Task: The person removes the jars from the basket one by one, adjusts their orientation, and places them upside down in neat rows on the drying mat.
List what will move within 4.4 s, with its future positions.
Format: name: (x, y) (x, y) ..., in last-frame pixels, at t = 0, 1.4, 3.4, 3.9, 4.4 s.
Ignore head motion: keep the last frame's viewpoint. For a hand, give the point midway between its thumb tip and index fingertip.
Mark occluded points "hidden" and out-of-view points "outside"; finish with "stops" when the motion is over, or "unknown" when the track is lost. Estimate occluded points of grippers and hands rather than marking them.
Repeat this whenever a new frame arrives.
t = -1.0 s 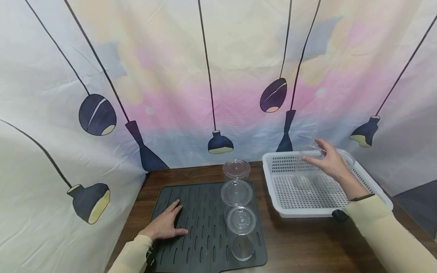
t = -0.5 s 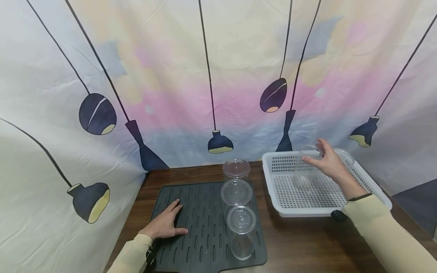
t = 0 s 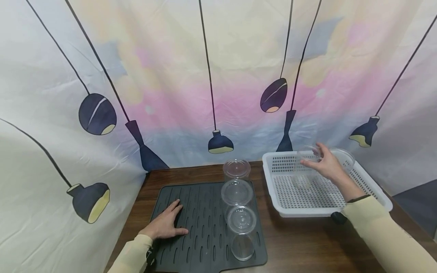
right hand: (305, 151) (301, 158) (301, 152) (298, 151) (295, 151)

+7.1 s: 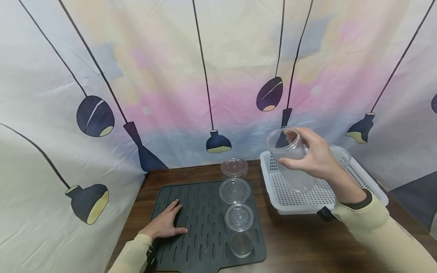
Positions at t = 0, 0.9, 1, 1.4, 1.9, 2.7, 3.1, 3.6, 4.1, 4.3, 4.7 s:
tall narrow clear plastic jar: (291, 159) (284, 156) (283, 155) (278, 155) (273, 155) (258, 157) (246, 163) (238, 167) (237, 168) (236, 168) (241, 165)
right hand: (277, 147) (269, 144) (268, 144) (263, 144) (257, 148) (244, 157) (238, 164) (231, 170) (230, 171) (229, 170) (237, 162)

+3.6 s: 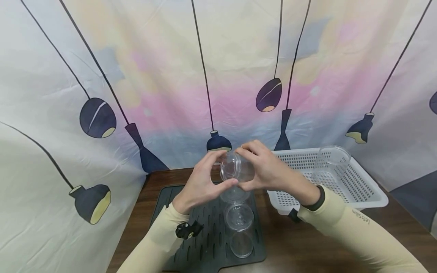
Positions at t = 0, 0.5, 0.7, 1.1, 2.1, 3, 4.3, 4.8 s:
tall narrow clear plastic jar: (238, 167) (236, 167) (236, 167) (240, 165) (246, 157) (246, 156) (232, 146) (223, 148)
left hand: (228, 166) (228, 166) (227, 166) (223, 165) (211, 158) (212, 158) (184, 179) (178, 196)
right hand: (230, 170) (229, 170) (228, 169) (237, 162) (272, 145) (270, 149) (253, 128) (239, 129)

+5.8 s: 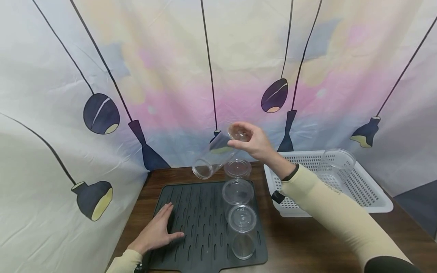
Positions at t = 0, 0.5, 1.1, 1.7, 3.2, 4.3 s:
tall narrow clear plastic jar: (219, 152) (216, 156) (215, 161) (215, 167) (213, 175) (214, 183)
left hand: (173, 220) (173, 225) (171, 229) (172, 230) unknown
right hand: (225, 134) (217, 138) (209, 144) (206, 152) (202, 160) (201, 170)

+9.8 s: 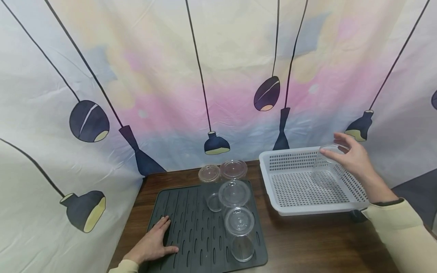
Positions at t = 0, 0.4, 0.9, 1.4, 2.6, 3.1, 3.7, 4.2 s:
right hand: (325, 142) (331, 143) (334, 145) (337, 146) (335, 155) (333, 159) (333, 157) (333, 154)

